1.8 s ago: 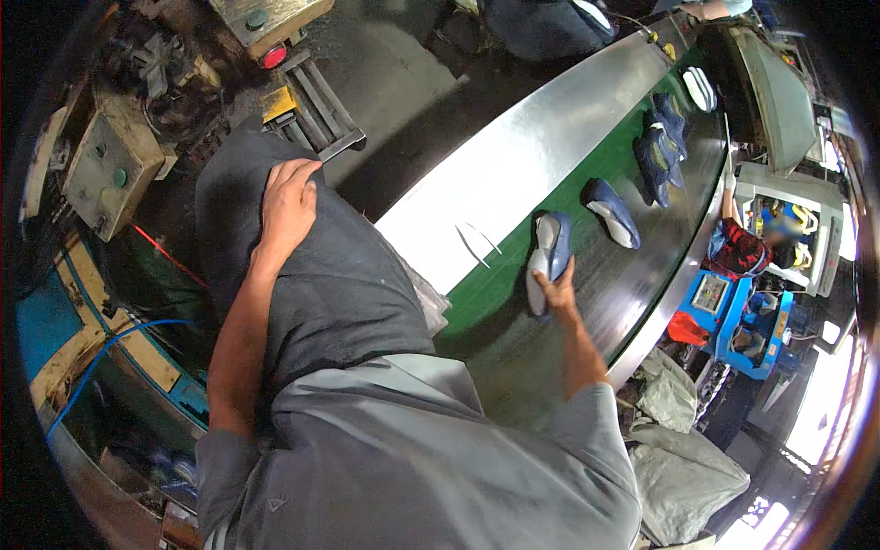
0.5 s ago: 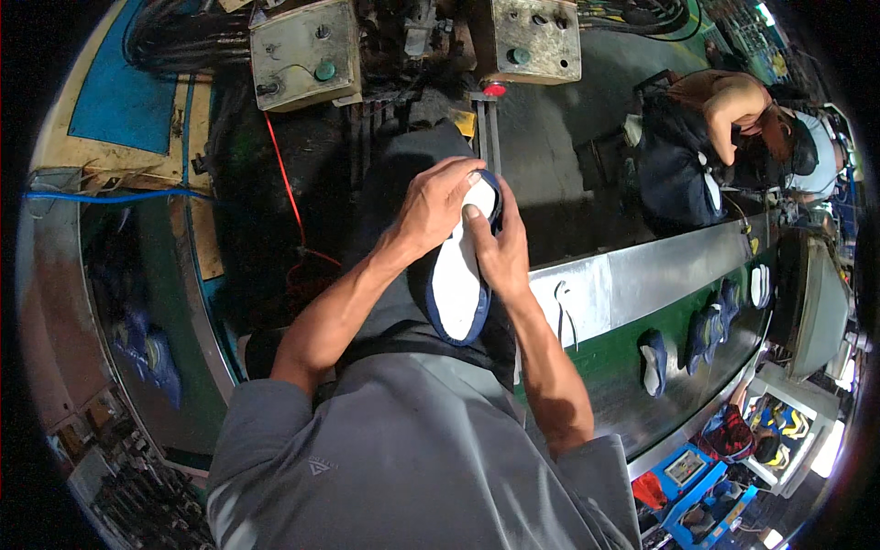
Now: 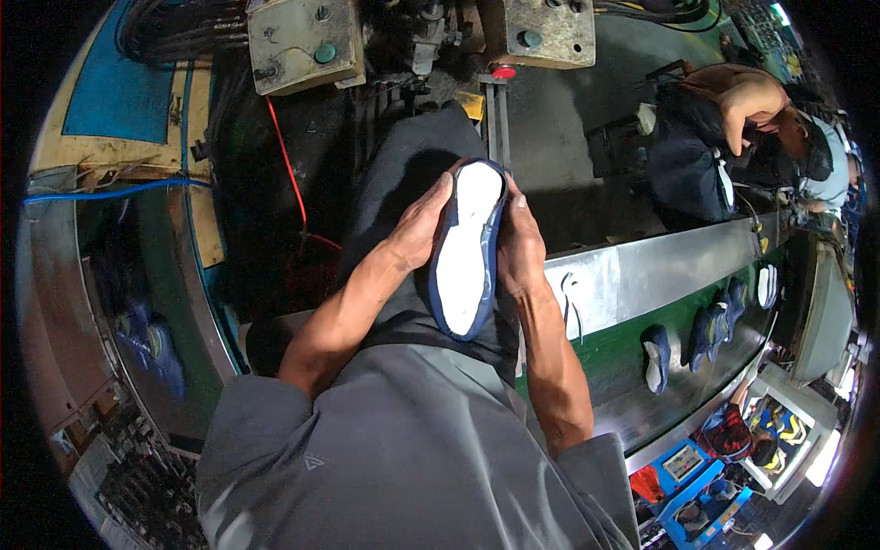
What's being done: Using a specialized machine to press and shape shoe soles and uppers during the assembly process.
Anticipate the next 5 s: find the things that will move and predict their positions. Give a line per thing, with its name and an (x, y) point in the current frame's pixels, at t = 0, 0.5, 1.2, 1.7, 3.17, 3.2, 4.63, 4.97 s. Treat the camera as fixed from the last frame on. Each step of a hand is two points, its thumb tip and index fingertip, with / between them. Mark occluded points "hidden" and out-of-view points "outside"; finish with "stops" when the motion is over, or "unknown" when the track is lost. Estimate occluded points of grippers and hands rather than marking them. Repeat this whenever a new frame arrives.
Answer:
navy shoe with white insole: (467, 250) (473, 231) (483, 207) outside hidden hidden hidden hidden
navy shoe with white insole: hidden outside outside outside (401, 142) (403, 146) (425, 207) (431, 209)
metal lasting pliers: (571, 302) (571, 302) (571, 302) (571, 302) (571, 302) (571, 302) (559, 266) (480, 170)
left hand: (449, 171)/(475, 166) (464, 168)/(455, 158) (447, 141)/(465, 127) outside (378, 125)/(379, 122) (381, 126)/(381, 124) (423, 148)/(412, 140) (447, 179)/(415, 140)
right hand: (527, 192)/(500, 174) (457, 303)/(461, 248) (492, 301)/(470, 264) (523, 61)/outside outside outside (567, 276)/(552, 277) (490, 190)/(501, 198)

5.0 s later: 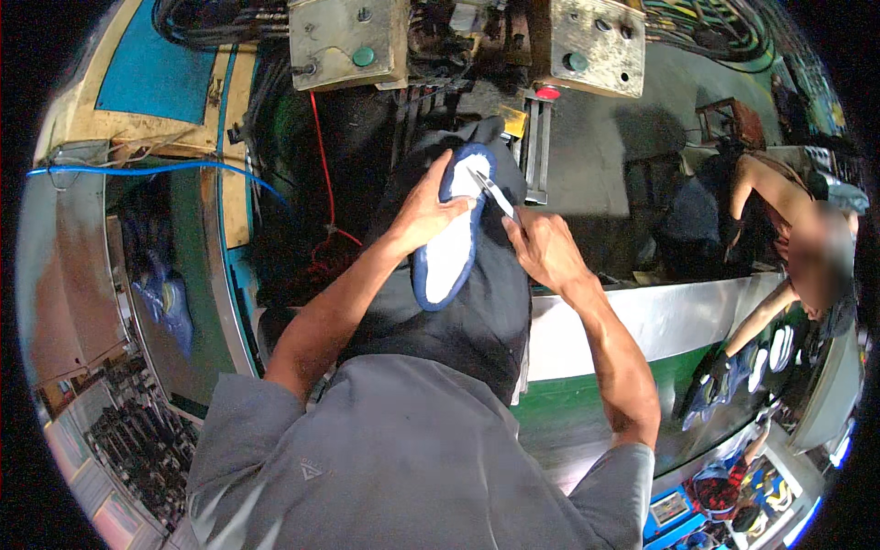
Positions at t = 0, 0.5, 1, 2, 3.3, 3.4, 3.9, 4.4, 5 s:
navy shoe with white insole: (451, 230) (453, 223) (457, 226) (449, 228) (435, 225) (431, 228) (447, 234) (330, 204) (180, 345)
metal lasting pliers: (500, 201) (500, 194) (497, 180) (494, 166) (550, 175) (484, 185) (517, 143) (488, 209) (461, 213)
left hand: (470, 202)/(444, 157) (473, 196)/(456, 154) (464, 183)/(458, 156) (463, 210)/(450, 154) (435, 237)/(432, 198) (433, 236)/(430, 199) (458, 256)/(435, 198) (373, 251)/(331, 192) (208, 326)/(194, 316)
right hand: (509, 222)/(520, 231) (507, 212)/(526, 221) (506, 188)/(527, 188) (493, 180)/(506, 190) (518, 197)/(525, 184) (514, 213)/(519, 196) (515, 186)/(524, 172) (493, 237)/(503, 223) (474, 240)/(486, 224)

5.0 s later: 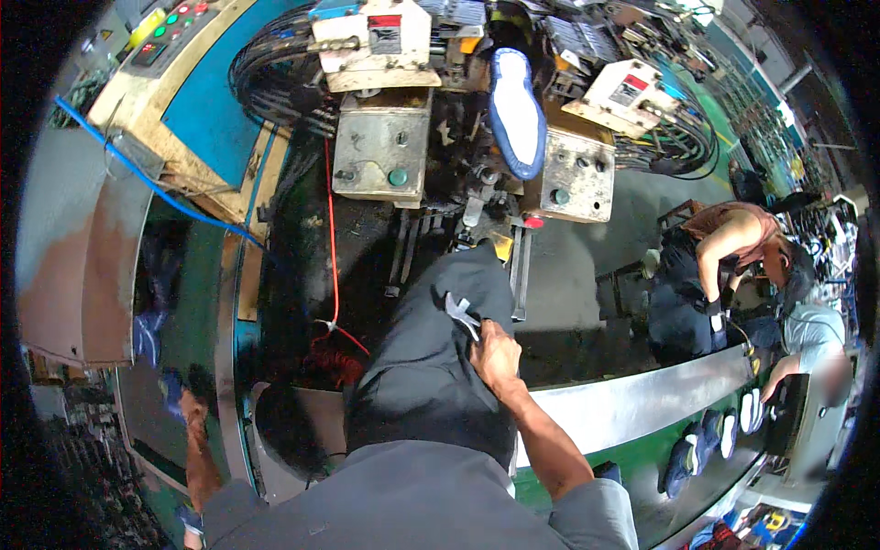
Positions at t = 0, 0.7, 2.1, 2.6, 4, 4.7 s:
navy shoe with white insole: (517, 113) (509, 109) (467, 328) (458, 325) (458, 329) (328, 306)
navy shoe with white insole: (173, 392) (180, 410) stops
metal lasting pliers: (466, 320) (479, 317) (512, 305) (502, 266) (483, 326) (547, 352)
left hand: (199, 386)/(185, 371) (509, 92)/(512, 88) (463, 327)/(456, 300) (457, 330)/(447, 296) (457, 342)/(457, 298) (330, 323)/(317, 283)
right hand: (473, 343)/(484, 330) (479, 341)/(492, 330) (510, 326)/(518, 318) (518, 288)/(522, 277) (496, 351)/(503, 339) (534, 371)/(535, 365)

